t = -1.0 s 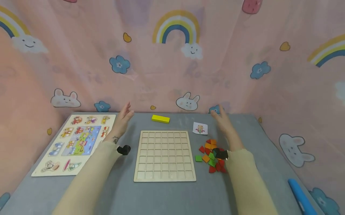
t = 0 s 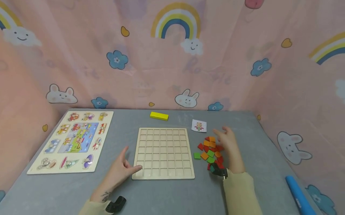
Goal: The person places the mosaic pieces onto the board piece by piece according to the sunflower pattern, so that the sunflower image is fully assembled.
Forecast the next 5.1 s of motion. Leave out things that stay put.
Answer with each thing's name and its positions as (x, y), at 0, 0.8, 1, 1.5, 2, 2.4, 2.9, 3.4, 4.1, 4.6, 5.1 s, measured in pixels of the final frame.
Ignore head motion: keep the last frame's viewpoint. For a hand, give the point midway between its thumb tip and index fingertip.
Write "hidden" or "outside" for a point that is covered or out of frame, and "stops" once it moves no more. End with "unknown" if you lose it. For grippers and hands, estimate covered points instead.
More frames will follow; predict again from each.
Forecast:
orange square tile: (212, 139) (211, 140) (210, 140) (199, 129) (164, 137) stops
red triangle tile: (208, 139) (208, 139) (208, 139) (208, 139) (208, 139) (208, 139) hidden hidden (158, 137) stops
left hand: (140, 155) (144, 168) stops
right hand: (223, 128) (216, 142) (217, 142) (205, 128) (171, 135) (171, 136) (209, 133) unknown

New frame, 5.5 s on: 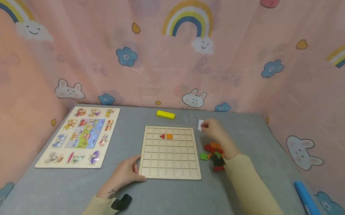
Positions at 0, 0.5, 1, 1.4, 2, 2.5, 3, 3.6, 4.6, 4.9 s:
red triangle tile: (225, 152) (223, 152) (222, 151) (197, 137) (176, 137) stops
orange round tile: (225, 156) (225, 156) (225, 156) (225, 156) (225, 156) (225, 156) (225, 156) hidden (170, 143) (170, 143)
right hand: (205, 128) (231, 154) (228, 152) (202, 138) (181, 136) (181, 134) (221, 141) (224, 154) (176, 142) (180, 138)

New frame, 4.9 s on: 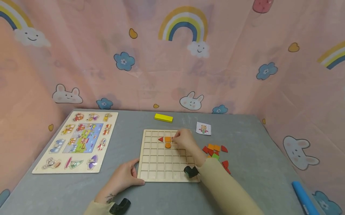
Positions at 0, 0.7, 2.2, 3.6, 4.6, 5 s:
orange square tile: (211, 146) (211, 146) (162, 144) stops
orange square tile: (217, 148) (217, 148) (217, 148) (217, 147) (176, 144) (175, 145)
right hand: (179, 140) (177, 145) (168, 141) (220, 146) (181, 143) (179, 143)

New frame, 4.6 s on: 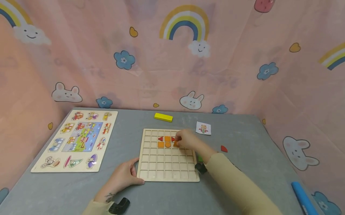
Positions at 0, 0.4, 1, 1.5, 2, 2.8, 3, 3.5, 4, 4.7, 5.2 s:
orange square tile: (209, 159) (209, 159) (209, 159) (208, 159) (208, 158) (169, 151) stops
red triangle tile: (217, 153) (217, 153) (217, 153) (217, 153) (217, 153) (217, 153) (217, 153) (216, 153) (216, 153) (185, 147) (175, 151)
right hand: (181, 143) (179, 143) (195, 132) (214, 160) (212, 157) (176, 148) (174, 149) (196, 139) (224, 154) (191, 146) (180, 151)

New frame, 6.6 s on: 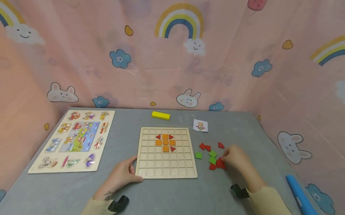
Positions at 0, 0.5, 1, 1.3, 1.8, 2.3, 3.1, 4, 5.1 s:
red triangle tile: (224, 167) (223, 166) (220, 166) (199, 142) (159, 148) stops
green square tile: (213, 154) (213, 154) (213, 154) (213, 154) (213, 154) (213, 154) (213, 154) (212, 154) (168, 156)
right hand: (229, 159) (230, 167) (226, 164) (200, 147) (164, 147) (164, 148) (164, 147) (217, 154) (174, 152)

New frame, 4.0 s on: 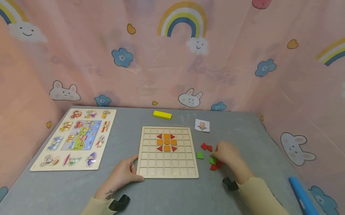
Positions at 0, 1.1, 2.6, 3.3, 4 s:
green square tile: (213, 154) (169, 155) stops
green square tile: (201, 155) (201, 155) (171, 161) (167, 163) (167, 163)
right hand: (219, 154) (175, 152) (178, 157) (184, 153) (215, 163)

